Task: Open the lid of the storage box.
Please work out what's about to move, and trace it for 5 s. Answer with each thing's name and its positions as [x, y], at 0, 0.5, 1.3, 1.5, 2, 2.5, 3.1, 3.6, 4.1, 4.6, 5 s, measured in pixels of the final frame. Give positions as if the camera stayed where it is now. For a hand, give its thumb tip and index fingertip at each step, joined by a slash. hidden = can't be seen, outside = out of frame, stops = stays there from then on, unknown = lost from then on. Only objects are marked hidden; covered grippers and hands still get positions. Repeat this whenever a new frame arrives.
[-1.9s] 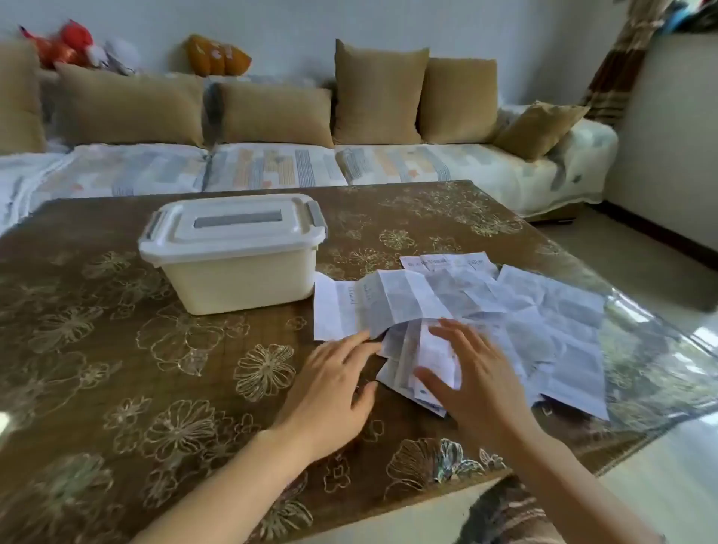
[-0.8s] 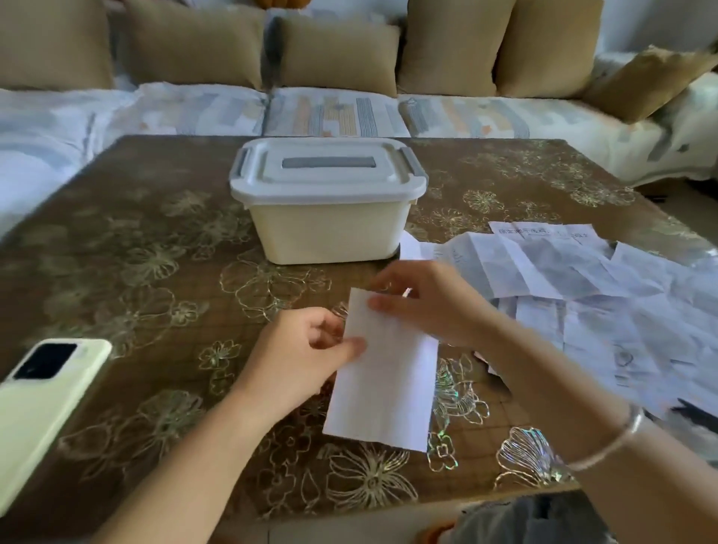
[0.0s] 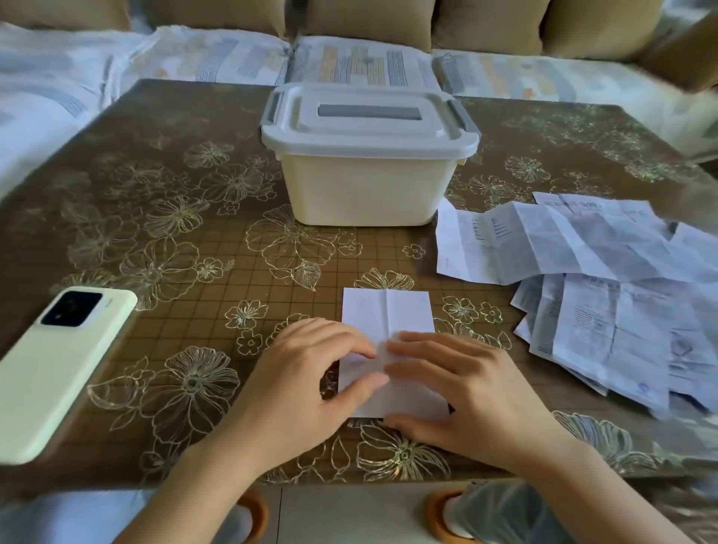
white paper leaflet: [387, 350] [392, 356] [373, 357] [377, 358] [381, 357] [381, 360] [372, 343] [391, 356] [397, 353] [395, 356] [394, 359]
left hand: [387, 372]/[377, 354] [379, 356]/[350, 382] [359, 360]/[324, 318] [357, 361]/[356, 315] [393, 383]/[378, 356] [351, 387]/[378, 357] [305, 349]/[368, 305] [375, 381]/[370, 384] [385, 348]/[371, 335] [380, 352]/[374, 325] [378, 357]/[374, 345]
right hand: [382, 411]/[386, 368] [426, 334]/[423, 340] [393, 329]/[408, 312] [396, 330]/[409, 312] [401, 339]/[408, 331] [437, 356]/[411, 334] [402, 362]/[389, 357] [426, 378]/[425, 371] [418, 349]/[434, 367] [416, 355]/[433, 370] [416, 351]/[415, 339]

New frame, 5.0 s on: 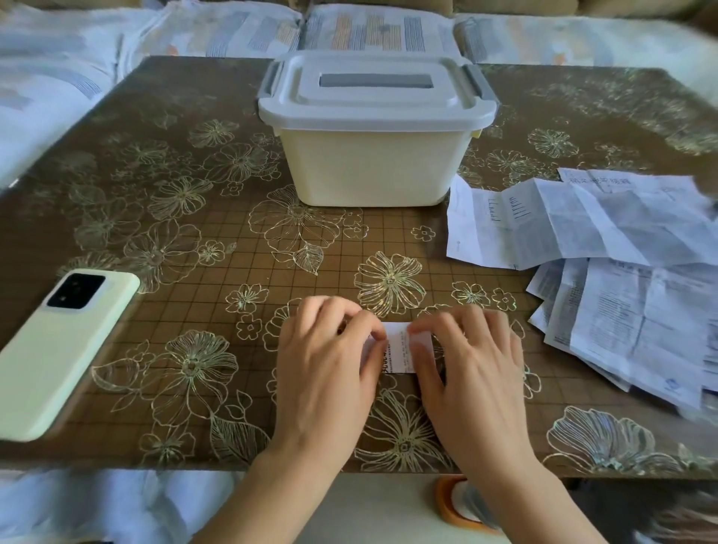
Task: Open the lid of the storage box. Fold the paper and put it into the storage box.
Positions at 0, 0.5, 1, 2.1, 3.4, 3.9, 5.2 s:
white box lid with grey handle: [377, 87] [377, 87] [377, 87] [380, 115] [216, 59] [185, 155] [191, 187]
cream plastic storage box: [374, 164] [374, 164] [374, 164] [374, 164] [374, 164] [372, 148] [375, 163]
white paper leaflet: [398, 347] [396, 347] [396, 347] [398, 348] [398, 348] [398, 348] [404, 311]
left hand: [381, 345]/[376, 332] [386, 361]/[383, 338] [352, 356]/[382, 341] [264, 76]/[256, 82] [176, 122]/[167, 120] [164, 179]/[177, 191] [352, 182]/[351, 169]
right hand: [420, 339]/[420, 327] [417, 361]/[421, 334] [457, 363]/[420, 331] [496, 103]/[481, 126] [383, 154]/[400, 104] [428, 176]/[429, 149] [402, 290]/[409, 293]

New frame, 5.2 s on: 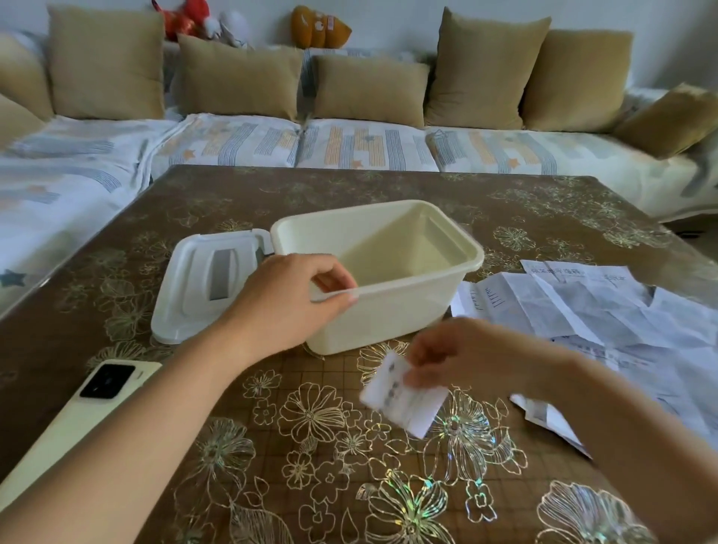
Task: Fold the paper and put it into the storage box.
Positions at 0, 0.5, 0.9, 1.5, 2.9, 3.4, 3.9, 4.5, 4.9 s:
cream plastic storage box: [376, 273] [377, 282] [376, 281] [378, 276] [387, 251] stops
white paper leaflet: [404, 394] [343, 284] [324, 303] [320, 294] hidden hidden hidden hidden hidden
white paper leaflet: hidden hidden hidden hidden [556, 399] [417, 403] [399, 421] [396, 429] [391, 432]
left hand: [359, 289]/[358, 278] [285, 230]/[288, 206] [282, 236]/[293, 210] [283, 229]/[298, 209] [480, 375]/[503, 372] [424, 443]/[425, 425] [392, 420]/[383, 426] [376, 434]/[372, 396] [389, 470]/[387, 428]
right hand: [402, 376]/[407, 379] [352, 282]/[353, 285] [330, 302]/[337, 303] [320, 277]/[349, 280] [527, 427]/[539, 399] [419, 450]/[431, 434] [421, 420]/[448, 400] [420, 432]/[423, 389] [430, 431]/[415, 422]

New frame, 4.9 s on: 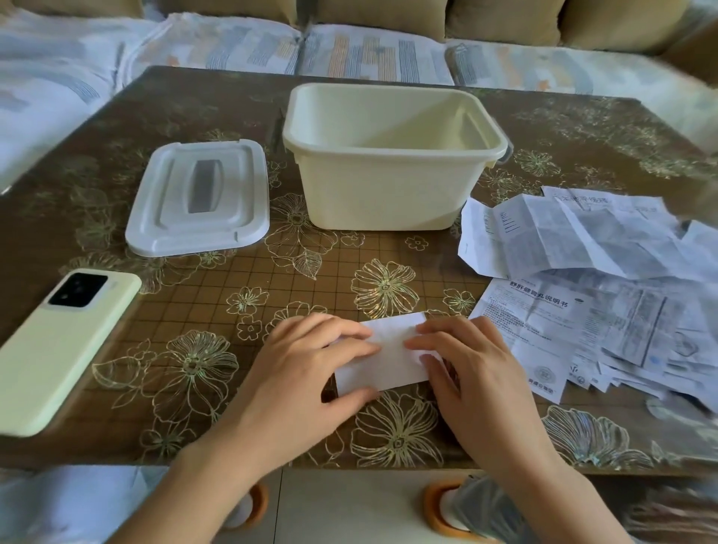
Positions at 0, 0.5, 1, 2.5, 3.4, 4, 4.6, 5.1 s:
white paper leaflet: [384, 353] [379, 351] [398, 335] [401, 333] [422, 63] [331, 179] [328, 189] [330, 153]
left hand: [379, 389]/[380, 349] [376, 408]/[379, 351] [369, 351]/[364, 350] [385, 339]/[381, 334] [319, 187]/[320, 154] [314, 214]/[327, 197] [316, 206]/[328, 194] [316, 200]/[321, 188]
right hand: [426, 354]/[410, 344] [380, 371]/[380, 364] [428, 364]/[409, 355] [404, 340]/[409, 329] [443, 93]/[443, 110] [345, 196]/[354, 198] [339, 209]/[355, 208] [328, 123]/[356, 151]

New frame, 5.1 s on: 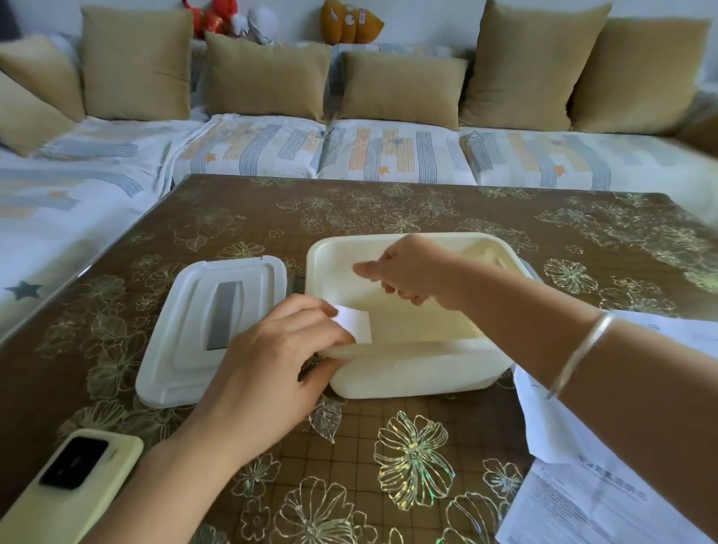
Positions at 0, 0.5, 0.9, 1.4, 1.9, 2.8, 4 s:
white printed paper leaflet: [583, 502] [583, 502] [558, 539] outside [494, 516] [446, 488] [431, 504]
left hand: [337, 364]/[344, 357] [483, 487]/[515, 472] outside outside [462, 542]/outside [399, 524]/[416, 519] outside/[435, 524]
right hand: [351, 266]/[380, 290] [566, 515]/[588, 533] outside outside outside [488, 530]/outside outside/[446, 535]

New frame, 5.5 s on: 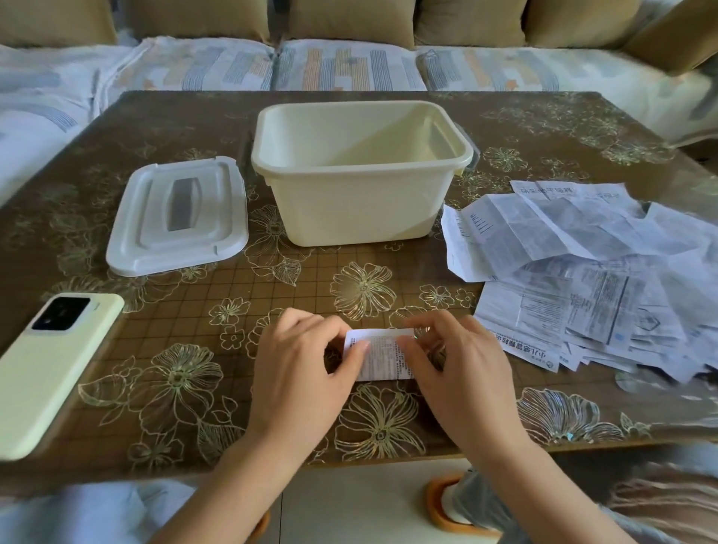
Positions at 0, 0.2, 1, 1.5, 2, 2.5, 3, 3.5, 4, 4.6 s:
white printed paper leaflet: [380, 353] [377, 354] [376, 357] [377, 357] [377, 357] [373, 358] [362, 328] [396, 124] [300, 183] [309, 211]
left hand: [367, 341]/[345, 355] [362, 346]/[346, 349] [365, 351]/[361, 343] [368, 369]/[368, 343] [356, 368]/[367, 351] [360, 370]/[368, 351] [359, 322]/[349, 327] [281, 148]/[282, 146] [258, 133]/[279, 137] [252, 139]/[278, 141]
right hand: [399, 337]/[403, 325] [396, 338]/[402, 325] [397, 340]/[405, 333] [405, 369]/[403, 336] [405, 359]/[399, 335] [384, 374]/[384, 359] [369, 307]/[377, 321] [416, 109]/[418, 117] [306, 183]/[318, 182] [318, 219]/[329, 215]

